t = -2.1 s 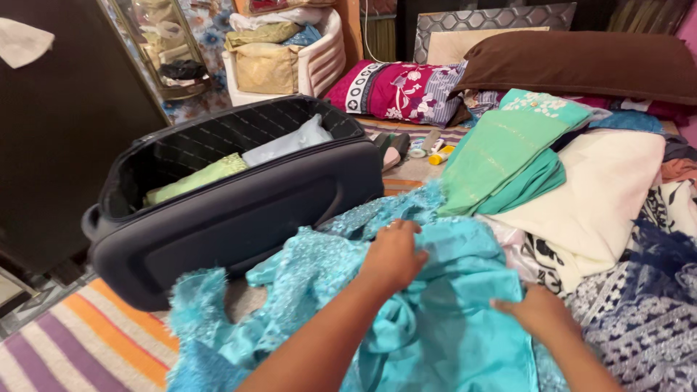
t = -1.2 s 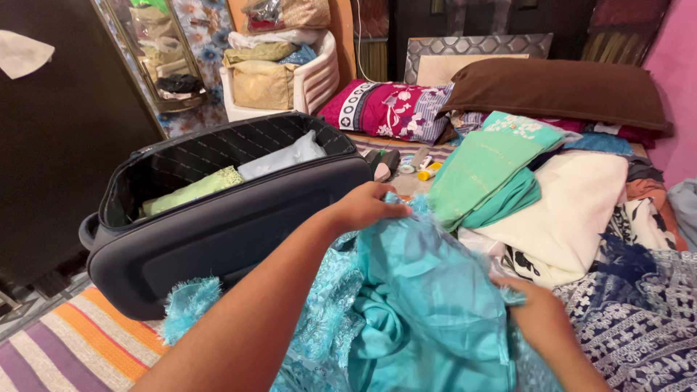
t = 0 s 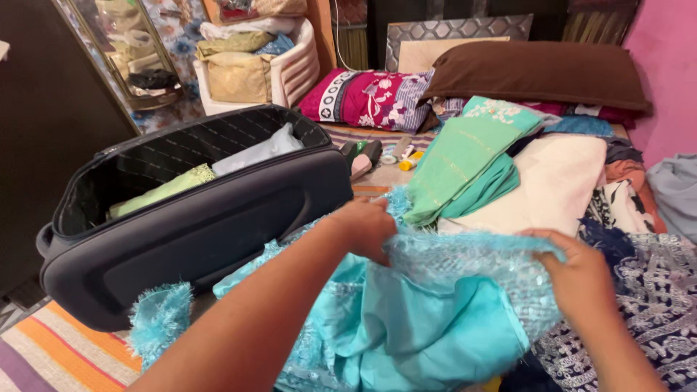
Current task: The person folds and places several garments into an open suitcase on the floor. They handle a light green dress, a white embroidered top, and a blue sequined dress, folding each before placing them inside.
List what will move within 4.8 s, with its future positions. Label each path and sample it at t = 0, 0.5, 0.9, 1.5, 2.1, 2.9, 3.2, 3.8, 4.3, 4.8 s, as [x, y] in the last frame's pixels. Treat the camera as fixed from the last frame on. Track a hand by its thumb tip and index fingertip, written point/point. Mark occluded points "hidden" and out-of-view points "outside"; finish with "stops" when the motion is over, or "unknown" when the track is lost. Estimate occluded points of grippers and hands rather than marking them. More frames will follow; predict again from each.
blue sequined dress: [376, 310] [411, 286] [464, 281] [463, 269] [468, 259] [475, 259] [457, 271] [440, 276] [432, 274] [425, 268]
left hand: [383, 268]/[386, 239] [362, 175]/[362, 169] [487, 164]/[509, 138] [450, 209]/[456, 187] [469, 196]/[447, 179] [477, 217]/[484, 192] [460, 232]/[465, 205] [357, 293]/[367, 280] [348, 252]/[346, 237] [347, 198]/[334, 197]
right hand: [532, 258]/[522, 236] [562, 265]/[558, 266] [647, 273]/[672, 252] [543, 225]/[573, 204] [553, 163]/[573, 145] [575, 212]/[575, 180] [485, 224]/[485, 199] [388, 306]/[403, 295] [462, 263]/[474, 237] [432, 283]/[438, 284]

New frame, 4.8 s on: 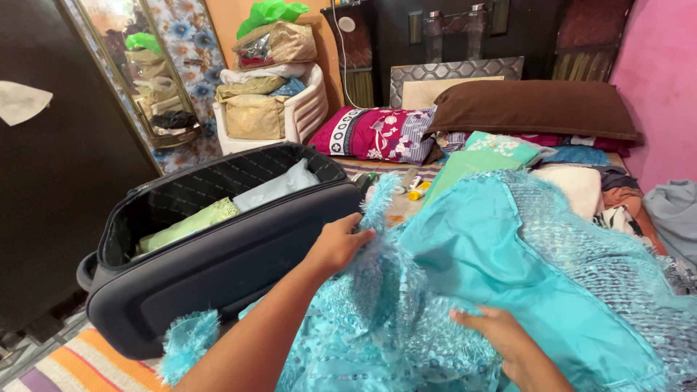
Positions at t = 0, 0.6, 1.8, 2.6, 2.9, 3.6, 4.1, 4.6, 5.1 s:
blue sequined dress: [446, 299] [518, 277] [481, 287] [464, 278] [459, 275] [440, 286] [433, 300] [431, 304] [424, 305]
left hand: [371, 232]/[358, 231] [533, 146]/[518, 137] [432, 291]/[426, 271] [374, 240]/[376, 226] [383, 244]/[389, 239] [320, 351]/[337, 320] outside/[353, 378] [323, 375]/[331, 361] [305, 350]/[320, 332]
right hand: [453, 315]/[459, 316] [652, 303]/outside [516, 253]/[512, 237] [464, 232]/[455, 206] [453, 255]/[442, 230] [401, 338]/[389, 307] outside/[418, 388] [440, 362]/[438, 344] [402, 387]/[399, 361]

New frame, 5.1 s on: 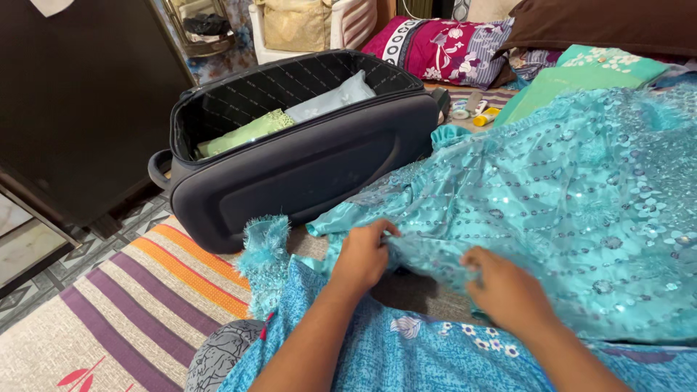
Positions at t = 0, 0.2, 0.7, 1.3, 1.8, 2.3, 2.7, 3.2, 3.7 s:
blue sequined dress: [512, 212] [516, 209] [530, 188] [550, 192] [543, 209] [528, 225] [501, 202] [486, 203] [523, 201]
left hand: [381, 248]/[395, 233] [396, 237]/[409, 221] [354, 186]/[362, 173] [317, 174]/[337, 160] [338, 232]/[327, 228] [279, 242]/[294, 235] [274, 269]/[295, 256] [343, 232]/[353, 227] [436, 235]/[450, 230]
right hand: [474, 288]/[470, 266] [426, 295]/[448, 257] [550, 245]/[543, 221] [549, 266]/[538, 236] [526, 270]/[525, 247] [553, 312]/[543, 299] [547, 293]/[536, 278] [525, 246]/[516, 227] [576, 262]/[570, 242]

